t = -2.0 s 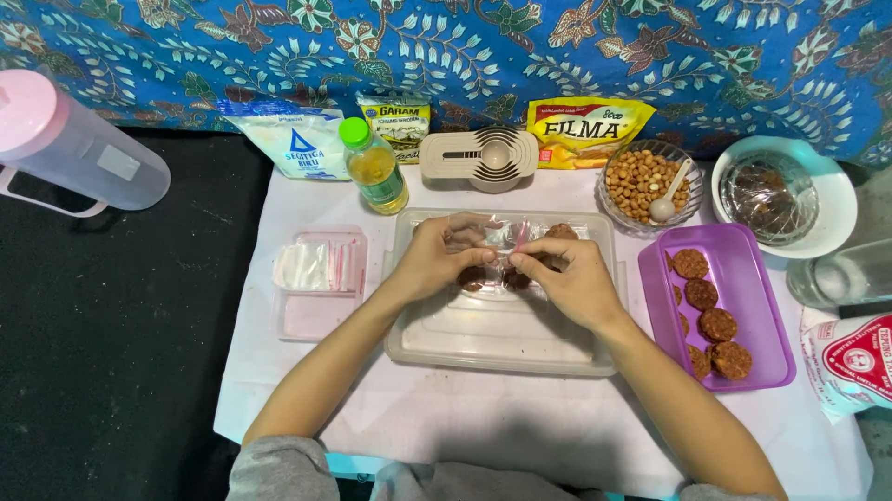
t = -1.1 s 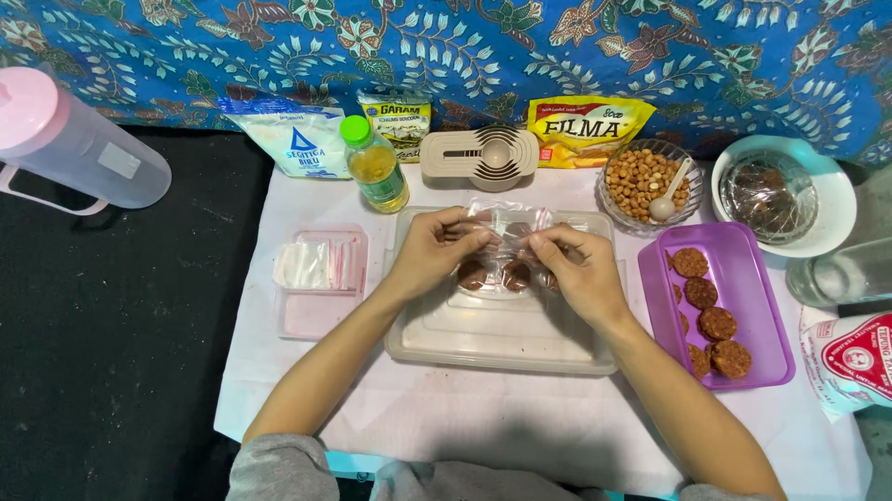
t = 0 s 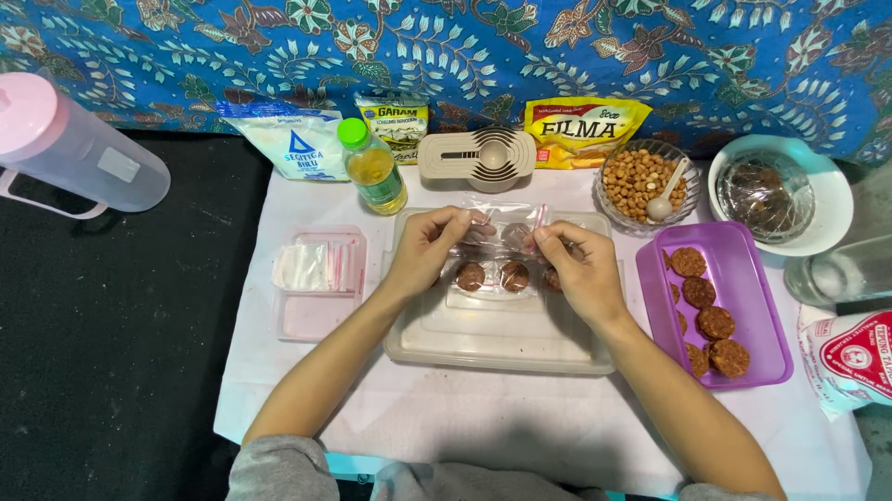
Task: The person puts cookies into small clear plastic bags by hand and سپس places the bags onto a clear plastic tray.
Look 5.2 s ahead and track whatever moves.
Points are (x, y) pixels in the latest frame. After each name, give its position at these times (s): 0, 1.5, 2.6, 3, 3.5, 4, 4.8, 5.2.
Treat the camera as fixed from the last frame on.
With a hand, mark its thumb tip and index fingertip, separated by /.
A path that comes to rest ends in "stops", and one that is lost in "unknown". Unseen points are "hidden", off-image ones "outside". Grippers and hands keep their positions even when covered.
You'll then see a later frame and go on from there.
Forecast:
small clear zip bag: (500, 231) (490, 224) (481, 207) (478, 207) (474, 210) (478, 204) (485, 216) (484, 222)
left hand: (474, 212)/(489, 221) (483, 225)/(480, 193) (487, 239)/(438, 156) (484, 231)/(451, 162) (486, 233)/(448, 162) (487, 241)/(452, 163) (472, 216)/(465, 184) (448, 190)/(474, 203)
right hand: (537, 227)/(528, 244) (514, 250)/(503, 248) (515, 260)/(503, 234) (510, 268)/(499, 236) (507, 273)/(494, 238) (507, 272)/(494, 245) (519, 255)/(508, 240) (523, 253)/(511, 240)

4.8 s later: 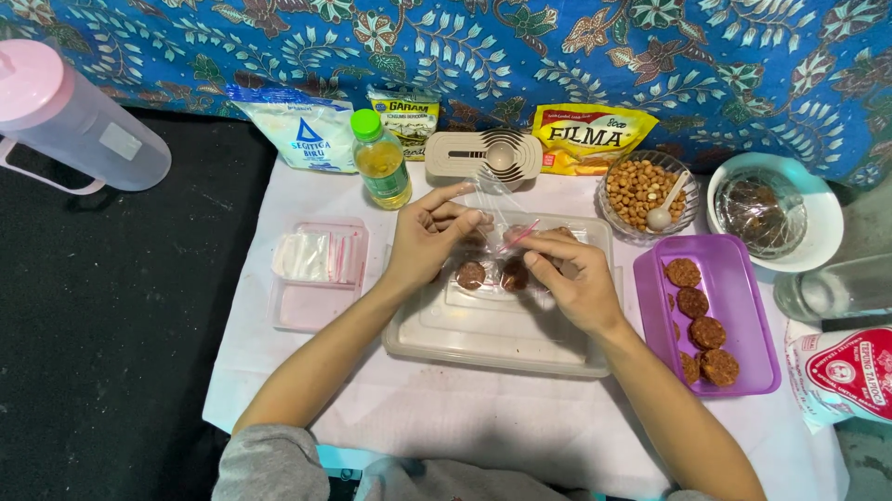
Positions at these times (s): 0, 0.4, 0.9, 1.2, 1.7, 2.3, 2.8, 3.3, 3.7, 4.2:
small clear zip bag: (492, 216) (491, 222) (495, 234) (492, 231) (501, 237) (504, 242) (501, 251) (497, 259) stops
left hand: (479, 215)/(474, 183) (459, 188)/(483, 202) (477, 216)/(486, 211) (482, 217)/(466, 177) (494, 229)/(485, 216) (496, 236)/(494, 229) (499, 237)/(502, 232) (498, 248)/(497, 244) (503, 250)/(501, 256) (491, 235)/(486, 253)
right hand: (524, 257)/(513, 241) (528, 255)/(517, 242) (529, 254)/(518, 245) (527, 257)/(516, 249) (525, 252)/(523, 245) (527, 252)/(526, 248) (523, 255)/(524, 252) (519, 257)/(520, 253) (516, 261)/(512, 258) (513, 260)/(507, 261)

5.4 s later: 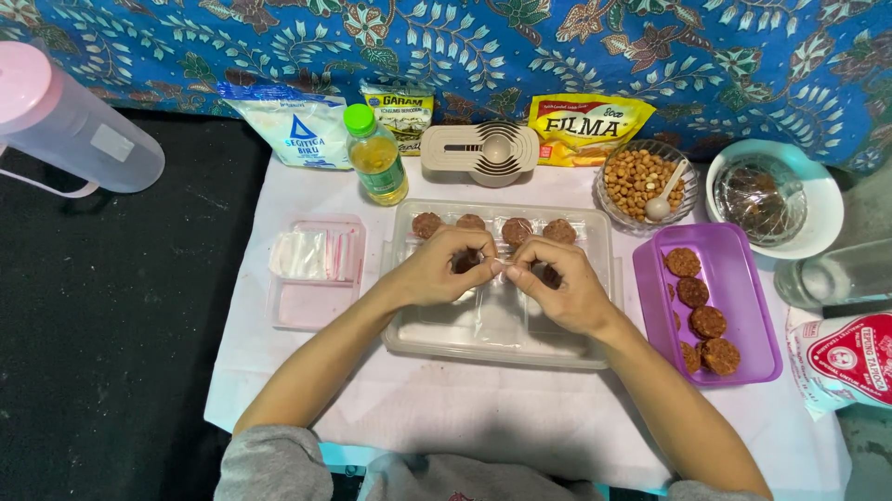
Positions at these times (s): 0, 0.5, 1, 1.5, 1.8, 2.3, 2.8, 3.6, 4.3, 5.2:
small clear zip bag: (500, 289) (512, 262) (508, 261) (487, 264) (497, 253) (502, 239) (491, 240) (486, 239) (480, 237) (478, 235)
round brown cookie: (721, 356) (721, 356) (721, 356) (721, 356) (721, 356) (721, 356) (721, 356) (721, 356) (712, 350) (563, 234)
left hand: (502, 269)/(489, 275) (504, 259)/(502, 219) (502, 252)/(506, 205) (508, 260)/(508, 209) (505, 254)/(508, 208) (493, 231)/(503, 215) (499, 244)/(493, 193) (496, 239)/(488, 196) (490, 236)/(484, 196) (493, 230)/(490, 210)
right hand: (506, 269)/(514, 281) (519, 255)/(531, 221) (519, 254)/(533, 218) (505, 262)/(504, 236) (509, 256)/(508, 246) (520, 246)/(514, 253) (515, 254)/(502, 250) (652, 254)/(643, 238) (717, 359)/(704, 340) (575, 230)/(593, 204)

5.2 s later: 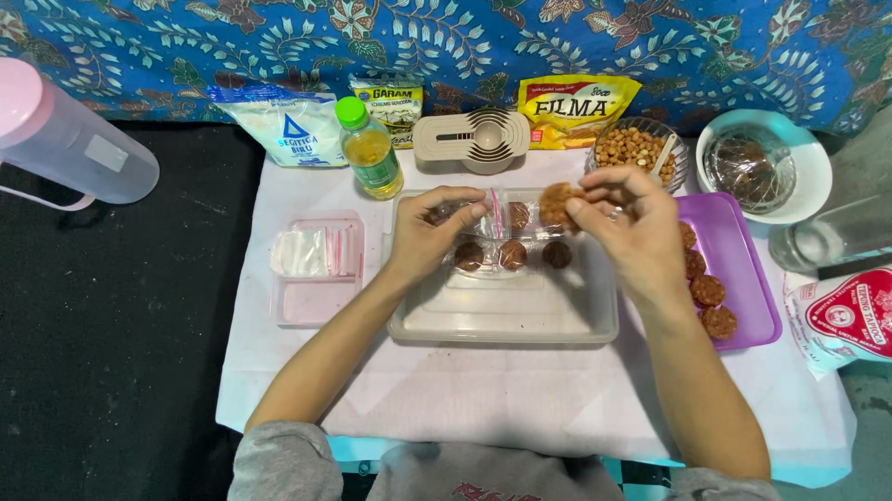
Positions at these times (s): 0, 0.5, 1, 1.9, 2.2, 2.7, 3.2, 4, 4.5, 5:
small clear zip bag: (477, 216) (475, 213) (480, 211) (482, 223) (494, 240) (496, 239) (494, 235) (523, 216) (486, 213) (469, 216)
round brown cookie: (560, 206) (520, 206) (512, 206) (502, 211) (501, 216) (498, 228) (492, 239) (522, 231) (491, 229) (479, 231)
left hand: (491, 210)/(487, 191) (487, 205)/(483, 187) (502, 220)/(494, 192) (495, 222)/(476, 174) (504, 230)/(503, 207) (504, 228)/(508, 219) (496, 221)/(496, 221) (507, 257)/(504, 221) (481, 212)/(457, 184) (499, 220)/(497, 193)
right hand: (571, 203)/(588, 177) (531, 210)/(540, 189) (518, 210)/(522, 185) (512, 219)/(515, 184) (517, 212)/(524, 187) (496, 233)/(505, 192) (501, 226)/(501, 218) (526, 199)/(519, 200) (510, 231)/(503, 224) (503, 239)/(498, 232)

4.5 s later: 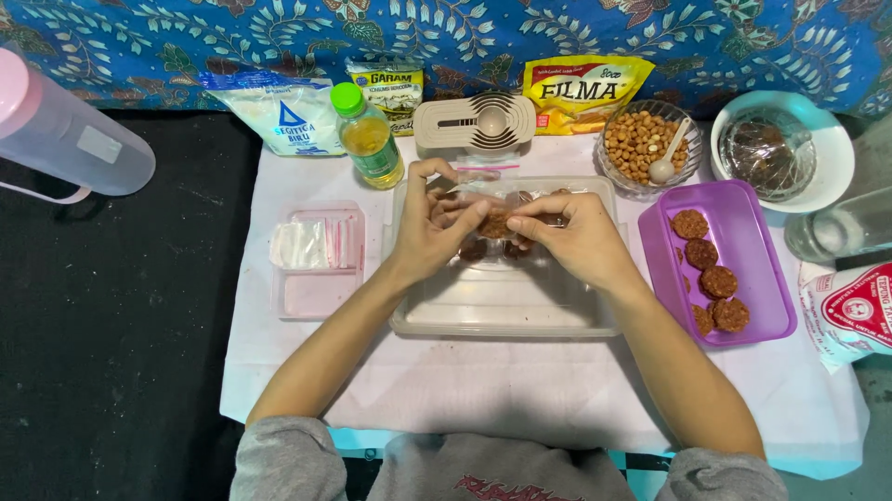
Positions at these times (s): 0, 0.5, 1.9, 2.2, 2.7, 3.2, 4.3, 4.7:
small clear zip bag: (488, 203) (470, 207) (505, 216) (509, 216) (511, 219) (509, 221) (501, 202) (506, 225)
round brown cookie: (493, 221) (482, 224) (501, 221) (505, 222) (506, 223) (505, 224) (501, 220) (505, 238)
left hand: (483, 203)/(457, 174) (502, 211)/(499, 183) (491, 202)/(489, 192) (492, 201)/(494, 197) (487, 205)/(489, 204) (487, 207)/(489, 206) (513, 249)/(510, 201) (514, 231)/(518, 219)
right hand: (513, 222)/(506, 215) (506, 231)/(501, 223) (521, 210)/(519, 196) (527, 207)/(527, 194) (534, 212)/(534, 199) (535, 216)/(533, 203) (514, 239)/(516, 214) (505, 231)/(506, 212)

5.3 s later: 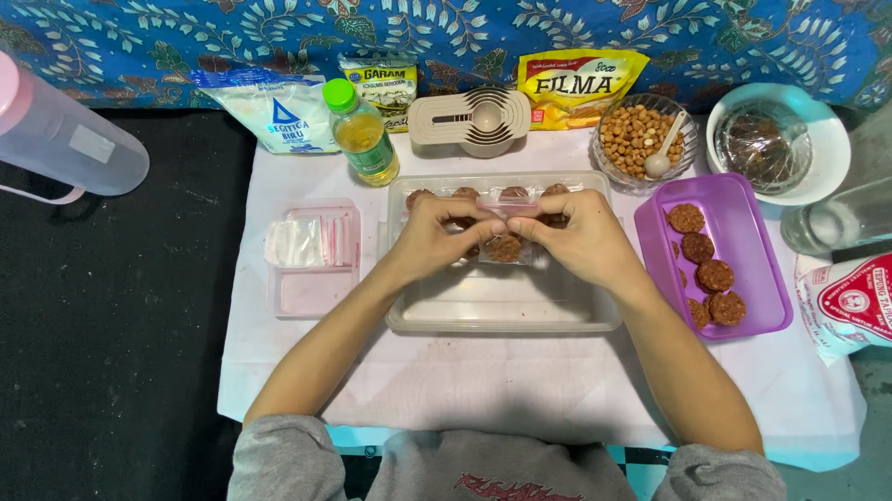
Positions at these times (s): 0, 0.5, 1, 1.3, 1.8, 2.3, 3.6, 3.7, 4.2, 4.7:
small clear zip bag: (505, 232) (495, 236) (495, 229) (498, 228) (500, 232) (498, 235) (501, 232) (501, 234) (518, 222) (522, 214)
round brown cookie: (503, 248) (492, 247) (492, 239) (494, 238) (496, 239) (497, 242) (498, 242) (498, 243) (511, 232) (519, 232)
left hand: (511, 225)/(506, 227) (501, 220)/(496, 230) (496, 216)/(498, 217) (496, 216)/(497, 220) (491, 215)/(493, 216) (499, 227)/(498, 225) (498, 223)/(500, 225) (498, 223)/(500, 225) (511, 243)/(512, 218) (505, 246)/(508, 213)
right hand: (507, 226)/(504, 216) (512, 222)/(506, 209) (516, 220)/(513, 207) (519, 220)/(516, 207) (516, 224)/(517, 210) (501, 231)/(499, 218) (505, 228)/(501, 218) (505, 228)/(501, 218) (532, 194)/(530, 190) (543, 184)/(545, 180)

